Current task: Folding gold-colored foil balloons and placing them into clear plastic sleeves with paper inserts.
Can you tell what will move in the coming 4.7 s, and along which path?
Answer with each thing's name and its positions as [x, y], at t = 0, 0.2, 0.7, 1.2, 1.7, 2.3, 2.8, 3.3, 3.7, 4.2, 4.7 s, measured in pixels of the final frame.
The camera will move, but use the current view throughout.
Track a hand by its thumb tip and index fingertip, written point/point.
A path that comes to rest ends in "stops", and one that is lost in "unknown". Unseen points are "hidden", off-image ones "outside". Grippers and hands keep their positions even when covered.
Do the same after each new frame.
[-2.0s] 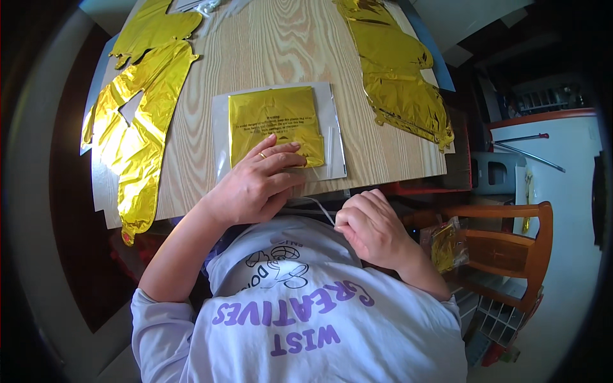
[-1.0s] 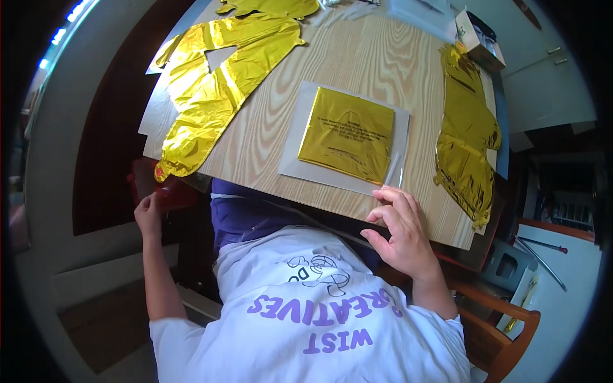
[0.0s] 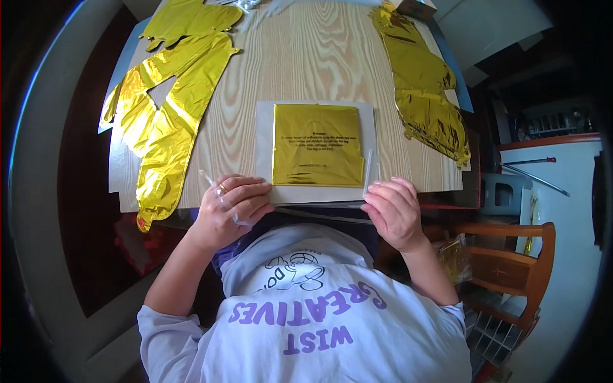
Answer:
clear sleeve with folded gold balloon and insert: [317, 151] [317, 151] [316, 144] [308, 149] [290, 162] [290, 162] [290, 162] [290, 162] [290, 162] [290, 162] [300, 164]
thin adhesive backing strip: [219, 192] [220, 187] [232, 199] [243, 210] [213, 242] hidden hidden hidden hidden hidden hidden
left hand: [268, 209]/[267, 198] [263, 200]/[258, 195] [289, 216]/[321, 190] [266, 236]/[289, 196] [241, 253]/[236, 225] [178, 207]/[182, 209] [158, 217]/[177, 199] [157, 196]/[164, 190] [157, 216]/[163, 217] [268, 242]/[262, 228] [284, 220]/[287, 198]
right hand: [366, 205]/[369, 197] [365, 193]/[378, 189] [361, 185]/[379, 167] [374, 179]/[380, 166] [236, 256]/[238, 249] [215, 227]/[218, 225] [228, 231]/[228, 228] [245, 237]/[245, 233] [278, 259]/[274, 249] [337, 112]/[340, 105] [332, 119]/[338, 126]

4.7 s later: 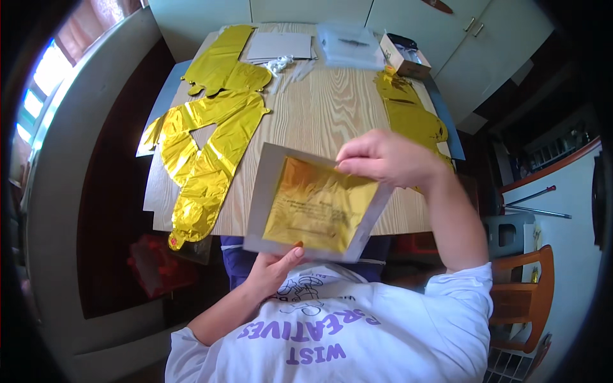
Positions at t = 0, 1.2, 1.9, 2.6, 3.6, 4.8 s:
left hand: [300, 251]/[303, 235] [346, 264]/[354, 252] [277, 215]/[282, 201] [194, 202]/[193, 202] [195, 226]/[187, 225] [171, 170]/[170, 172]
right hand: [342, 170]/[345, 176] [464, 228]/[462, 227] [443, 215]/[445, 212] [448, 182]/[449, 174] [218, 216]/[217, 209] [222, 232]/[225, 226]

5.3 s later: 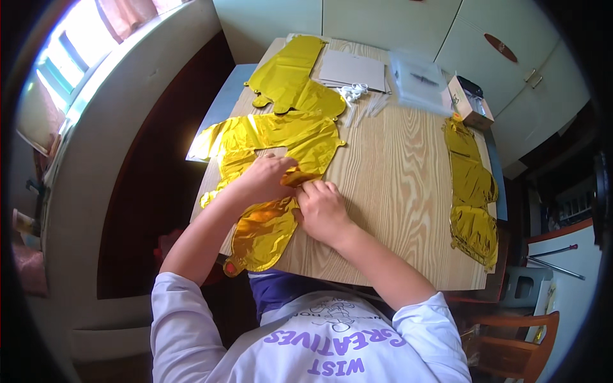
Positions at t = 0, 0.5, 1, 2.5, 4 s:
gold foil letter A balloon: [273, 158] [273, 132] [156, 117] [391, 199] [340, 217]
long gold foil letter balloon: [472, 191] [472, 191] [472, 191] [472, 191] [539, 252]
left hand: [290, 190]/[291, 167] [254, 125]/[245, 130] [95, 135]/[96, 142] [371, 193]/[374, 164] [450, 191]/[450, 160]
right hand: [298, 209]/[301, 198] [307, 159]/[317, 149] [306, 157]/[318, 135] [416, 195]/[422, 198] [558, 231]/[554, 220]

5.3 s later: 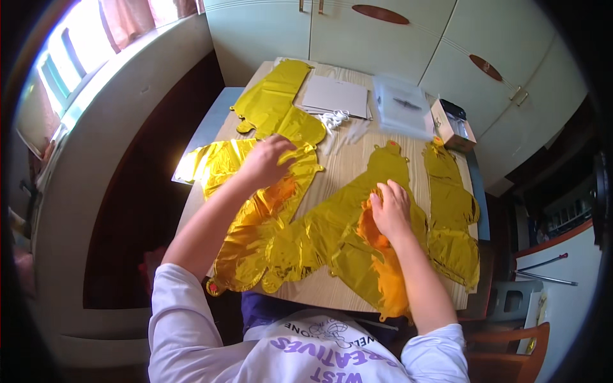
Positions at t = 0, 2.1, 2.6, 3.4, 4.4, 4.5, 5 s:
long gold foil letter balloon: [369, 220] [381, 165] stops
gold foil letter L balloon: [275, 103] [273, 98] [273, 98] [284, 93] [179, 73] [210, 73] [387, 270]
left hand: [293, 164]/[293, 150] [264, 136]/[265, 136] [270, 128]/[264, 124] [268, 95]/[268, 91] [179, 85]/[177, 83] [214, 106]/[211, 103] [346, 281]/[376, 218]
right hand: [372, 195]/[378, 185] [301, 132]/[300, 136] [313, 135]/[312, 133] [279, 137]/[284, 126] [283, 125]/[295, 95] [290, 128]/[304, 78] [408, 237]/[407, 226]

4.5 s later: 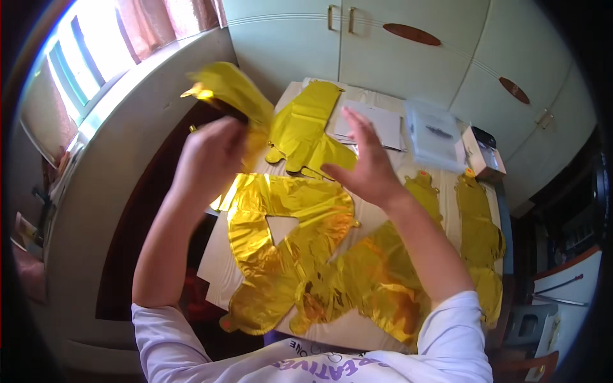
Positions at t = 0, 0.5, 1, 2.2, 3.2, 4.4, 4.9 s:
gold foil letter L balloon: [235, 101] [417, 322] [455, 265] [405, 276] [405, 276] [409, 285] [412, 284]
left hand: [241, 141]/[237, 137] [378, 335]/[415, 278] [432, 219]/[441, 217] [371, 279]/[383, 265] [371, 290]/[387, 270] [391, 301]/[407, 280] [390, 300]/[408, 278]
right hand: [325, 168]/[341, 112] [442, 292]/[443, 282] [447, 344]/[450, 340] [397, 341]/[402, 332] [428, 318]/[441, 309] [452, 310]/[453, 295] [449, 315]/[449, 299]

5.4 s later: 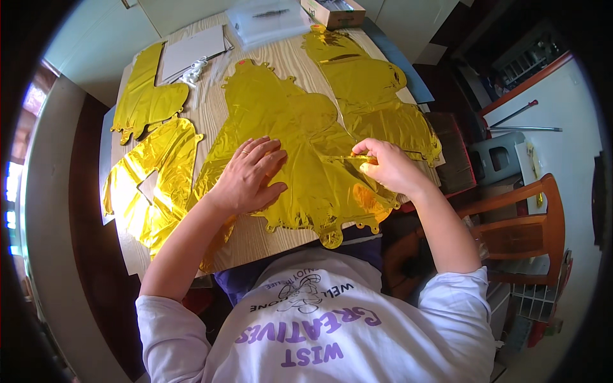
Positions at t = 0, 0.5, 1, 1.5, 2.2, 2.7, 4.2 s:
gold foil letter L balloon: [295, 158] [293, 156] [282, 151] [285, 150] [279, 150] [281, 145] [280, 142]
left hand: [280, 186]/[284, 152] [282, 187]/[288, 156] [275, 181]/[290, 156] [275, 179]/[289, 157] [307, 185]/[319, 163] [305, 182]/[316, 156] [266, 145]/[264, 122]
right hand: [365, 165]/[358, 151] [357, 169]/[348, 146] [337, 178]/[332, 167] [328, 193]/[321, 167] [330, 211]/[325, 178] [345, 199]/[340, 188] [302, 131]/[294, 112]

